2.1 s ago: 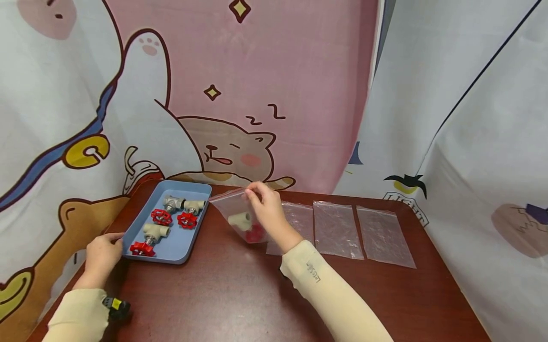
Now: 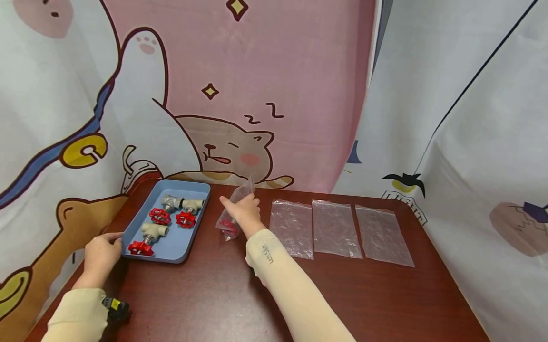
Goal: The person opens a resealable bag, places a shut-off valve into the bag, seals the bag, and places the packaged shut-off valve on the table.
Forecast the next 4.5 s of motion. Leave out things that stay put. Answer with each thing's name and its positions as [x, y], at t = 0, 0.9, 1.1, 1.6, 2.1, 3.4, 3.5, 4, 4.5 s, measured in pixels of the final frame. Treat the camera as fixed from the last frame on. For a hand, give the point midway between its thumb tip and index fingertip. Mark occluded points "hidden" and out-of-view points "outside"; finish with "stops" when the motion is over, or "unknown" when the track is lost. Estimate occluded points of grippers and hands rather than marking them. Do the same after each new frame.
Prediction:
sealed clear bag containing a red-handled valve: [233, 213] [226, 216] [222, 217] [234, 219] stops
right hand: [243, 197] [239, 215] [236, 219] [252, 217] [256, 223] [314, 226] [314, 229] [312, 228] [314, 221]

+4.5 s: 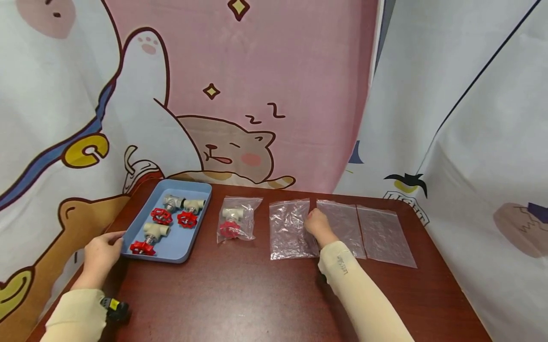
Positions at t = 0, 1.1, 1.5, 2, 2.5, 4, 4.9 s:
clear resealable bag: [291, 229] [297, 218] [296, 226] [296, 238] [296, 237] [289, 239] [287, 241]
left hand: [125, 237] [159, 207] [240, 216] [279, 234] [280, 241] [269, 228] [283, 230]
right hand: [316, 222] [324, 216] [326, 226] [324, 236] [326, 226] [302, 254] [307, 234]

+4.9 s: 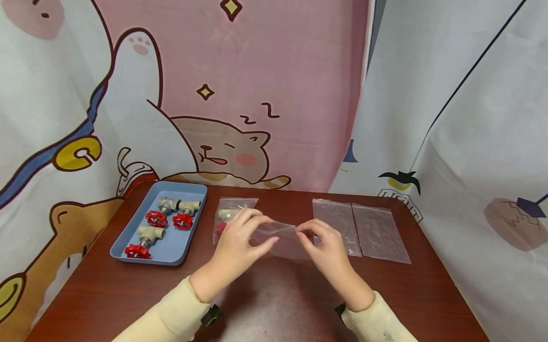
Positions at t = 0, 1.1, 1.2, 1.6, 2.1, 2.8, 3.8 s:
clear resealable bag: [283, 240] [277, 234] [276, 235] [282, 238] [289, 251] [286, 243] [289, 231]
left hand: [279, 230] [283, 239] [284, 239] [276, 239] [279, 239] [281, 236] [208, 216]
right hand: [303, 233] [297, 238] [298, 238] [301, 233] [306, 230] [300, 227] [313, 227]

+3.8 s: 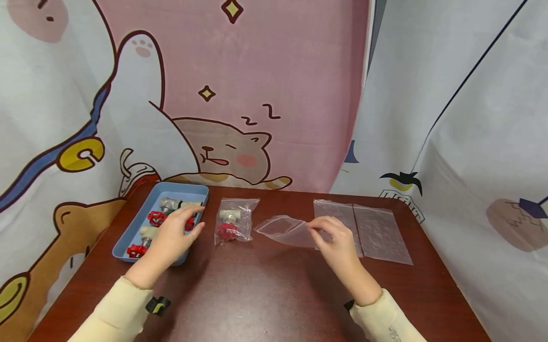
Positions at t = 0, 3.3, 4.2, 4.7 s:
beige shut-off valve with red handwheel: [144, 241] hidden [173, 214] [196, 216]

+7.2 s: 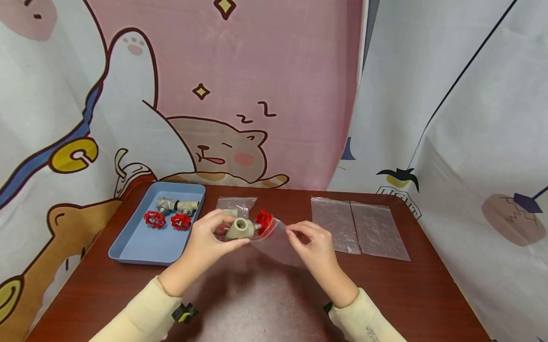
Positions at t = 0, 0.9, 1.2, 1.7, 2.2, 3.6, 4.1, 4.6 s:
clear resealable bag: [277, 241] [276, 238] [274, 237] [271, 237] [270, 234] [272, 244] [271, 245] [270, 253]
beige shut-off valve with red handwheel: [249, 227] [256, 231] [257, 230] [256, 231] [254, 227] [261, 243] [275, 252] [270, 262]
left hand: [250, 235] [256, 233] [255, 232] [257, 233] [254, 230] [271, 240] [265, 233] [262, 234]
right hand: [293, 231] [285, 228] [285, 224] [278, 228] [282, 223] [288, 222] [294, 222] [288, 227]

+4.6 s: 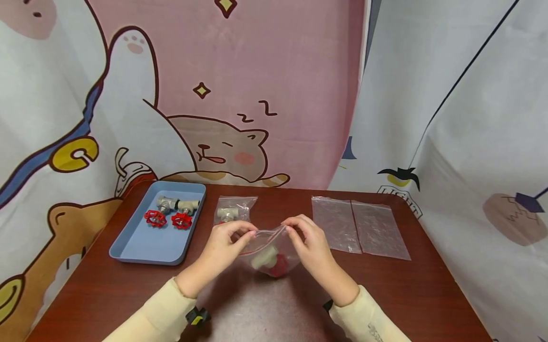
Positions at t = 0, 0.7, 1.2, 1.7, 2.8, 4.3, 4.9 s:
clear resealable bag: [271, 253] [270, 252] [273, 254] [274, 254] [276, 255] [284, 257] [285, 255]
left hand: [263, 234] [263, 232] [281, 236] [280, 234] [281, 236] [276, 238] [271, 238]
right hand: [289, 227] [289, 231] [287, 232] [286, 233] [285, 234] [301, 233] [306, 230]

